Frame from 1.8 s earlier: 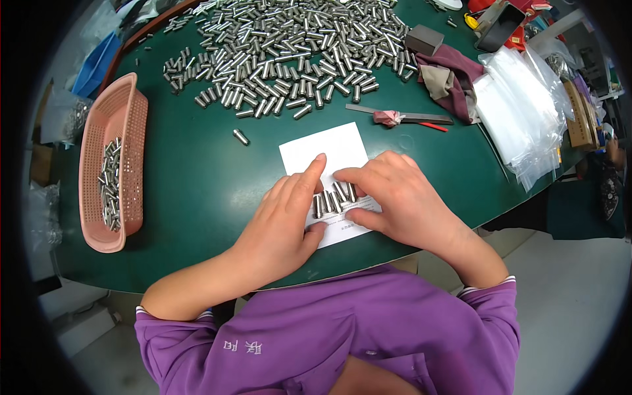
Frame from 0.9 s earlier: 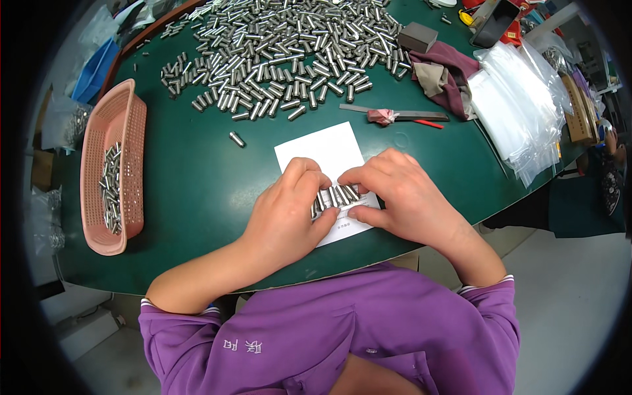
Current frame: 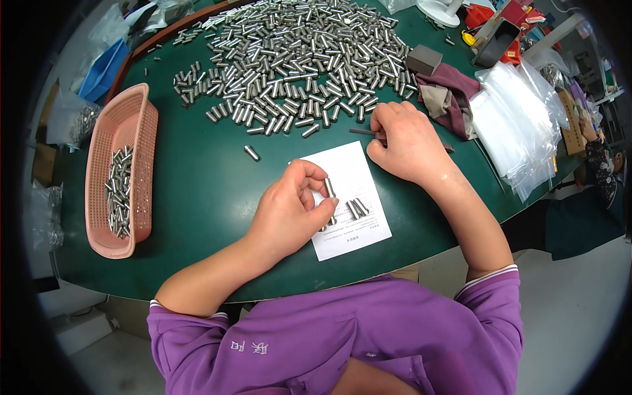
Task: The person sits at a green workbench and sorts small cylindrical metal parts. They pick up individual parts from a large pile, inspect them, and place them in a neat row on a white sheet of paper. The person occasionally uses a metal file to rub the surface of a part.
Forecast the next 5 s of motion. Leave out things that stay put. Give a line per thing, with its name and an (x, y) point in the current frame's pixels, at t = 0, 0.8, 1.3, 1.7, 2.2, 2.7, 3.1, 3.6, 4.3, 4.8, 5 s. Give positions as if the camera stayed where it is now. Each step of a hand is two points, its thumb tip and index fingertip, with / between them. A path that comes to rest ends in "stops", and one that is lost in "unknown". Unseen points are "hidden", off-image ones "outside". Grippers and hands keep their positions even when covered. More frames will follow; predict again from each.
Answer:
flat metal file with red handle: (369, 132) (373, 127) (345, 181) (341, 180) (371, 166) (328, 186) (328, 186) (349, 174) (416, 136) (378, 195) (387, 190)
left hand: (332, 202)/(321, 180) (327, 196)/(317, 173) (331, 193)/(318, 172) (332, 197)/(320, 178) (330, 193)/(315, 175) (332, 197)/(317, 176) (330, 196)/(316, 177) (325, 194)/(312, 171) (321, 208)/(314, 181) (340, 225)/(338, 204) (345, 226)/(343, 200)
right hand: (379, 141)/(380, 127) (386, 125)/(392, 121) (360, 175)/(361, 169) (351, 175)/(357, 159) (378, 163)/(389, 150) (344, 180)/(353, 166) (344, 179)/(351, 166) (359, 170)/(369, 158) (398, 162)/(402, 144) (375, 210)/(375, 200) (384, 204)/(382, 196)

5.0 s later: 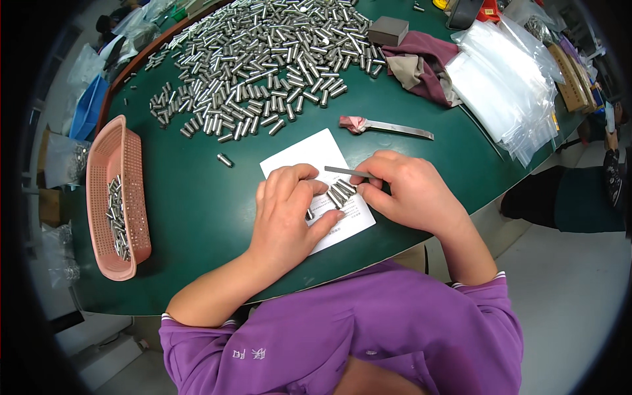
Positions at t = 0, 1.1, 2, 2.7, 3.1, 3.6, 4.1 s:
flat metal file with red handle: (362, 175) (359, 181) (338, 198) (327, 197) (281, 178) (397, 29) (358, 177)
small bunch of metal cylinders: (338, 195) (338, 195) (308, 211) (300, 214) (302, 216) (306, 211) (306, 211)
left hand: (330, 217)/(321, 191) (296, 230)/(295, 178) (278, 232)/(277, 178) (281, 231)/(274, 176) (283, 227)/(264, 176) (286, 228)/(267, 176) (284, 231)/(276, 178)
right hand: (366, 189)/(363, 181) (361, 201)/(358, 187) (343, 217)/(342, 203) (333, 212)/(330, 199) (294, 198)/(296, 191) (387, 51)/(389, 25) (358, 189)/(351, 175)

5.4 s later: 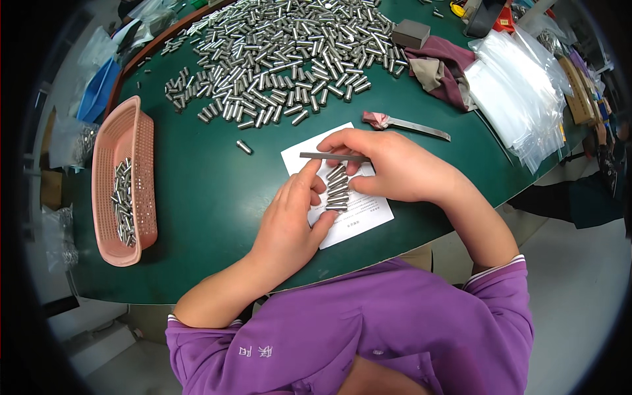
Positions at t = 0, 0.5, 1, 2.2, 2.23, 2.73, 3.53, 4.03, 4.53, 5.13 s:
flat metal file with red handle: (348, 158) (351, 140) (350, 142) (346, 146) (350, 141) (365, 115) (355, 128) (326, 138) (337, 132) (336, 132)
small metal cylinder: (337, 179) (330, 170) (330, 170) (332, 166) (333, 164) (334, 136) (327, 132) stops
left hand: (329, 218)/(319, 157) (324, 208)/(306, 137) (325, 207)/(307, 140) (323, 202)/(314, 146) (323, 200)/(315, 145) (333, 144)/(331, 130) (330, 146)/(327, 117) (334, 154)/(332, 123) (330, 149)/(327, 120) (327, 146)/(326, 117)
right hand: (356, 178)/(328, 147) (355, 153)/(334, 133) (353, 160)/(331, 137) (348, 167)/(334, 143) (349, 164)/(336, 139) (345, 145)/(351, 114) (362, 127)/(363, 115) (344, 137)/(351, 110) (346, 131)/(356, 108) (345, 131)/(357, 109)

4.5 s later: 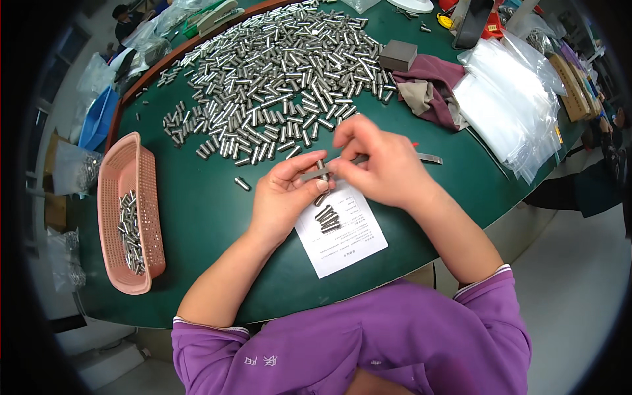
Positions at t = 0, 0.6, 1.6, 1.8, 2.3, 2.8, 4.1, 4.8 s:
flat metal file with red handle: (328, 171) (327, 172) (332, 174) (361, 154) (360, 147) (343, 161) (402, 131) (402, 131)
small bunch of metal cylinders: (328, 217) (328, 217) (328, 217) (328, 217) (328, 217) (328, 217) (328, 217) (335, 245)
small metal cylinder: (322, 170) (323, 167) (329, 174) (324, 176) (317, 164) (323, 170) (325, 206) hidden
left hand: (324, 182)/(321, 153) (322, 180)/(319, 150) (330, 189)/(322, 162) (326, 186)/(318, 161) (316, 175)/(314, 149) (320, 180)/(319, 155) (308, 215)/(321, 204) (337, 262)/(329, 223)
right hand: (339, 165)/(347, 141) (338, 165)/(348, 142) (342, 169)/(350, 144) (362, 154)/(368, 130) (364, 147)/(375, 124) (342, 160)/(351, 139) (371, 153)/(358, 150) (360, 227)/(345, 213)

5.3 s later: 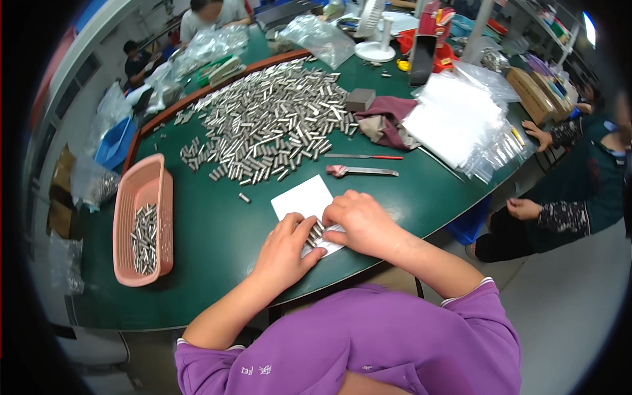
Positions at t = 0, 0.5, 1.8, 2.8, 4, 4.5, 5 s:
left hand: (317, 250)/(314, 220) (319, 258)/(327, 222) (325, 260)/(320, 220) (312, 247)/(307, 227) (290, 254)/(295, 204) (303, 253)/(302, 204) (308, 249)/(303, 205)
right hand: (330, 236)/(332, 223) (521, 177)/(517, 177) (513, 219)/(501, 216) (327, 240)/(316, 219) (323, 245)/(313, 222) (333, 235)/(325, 216) (332, 234)/(322, 215)

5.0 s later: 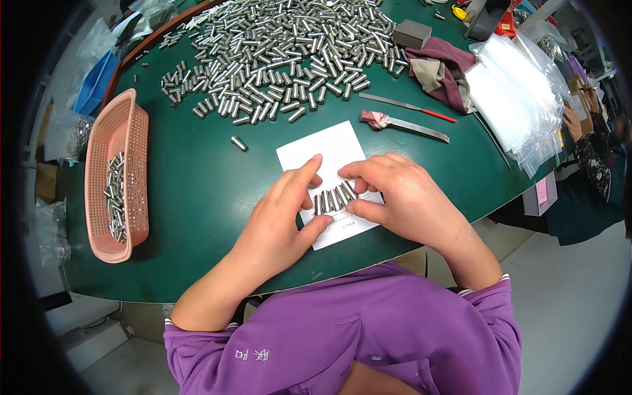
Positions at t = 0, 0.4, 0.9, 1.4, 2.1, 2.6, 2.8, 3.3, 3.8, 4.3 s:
small bunch of metal cylinders: (335, 198) (330, 198) (333, 198) (336, 196) (330, 198) (331, 206) (333, 207) (340, 213) stops
left hand: (322, 219)/(324, 161) (321, 215)/(323, 186) (319, 220)/(325, 181) (324, 220)/(331, 184) (319, 214)/(322, 189) (328, 219)/(322, 193) (330, 220)/(322, 184) (334, 222)/(339, 187) (315, 222)/(332, 182) (324, 228)/(324, 205)
right hand: (357, 204)/(348, 178) (355, 201)/(343, 179) (361, 191)/(349, 179) (359, 190)/(350, 177) (352, 203)/(345, 183) (348, 211)/(344, 191) (348, 213)/(345, 195) (355, 215)/(353, 203) (359, 215)/(354, 203) (355, 221)/(351, 203)

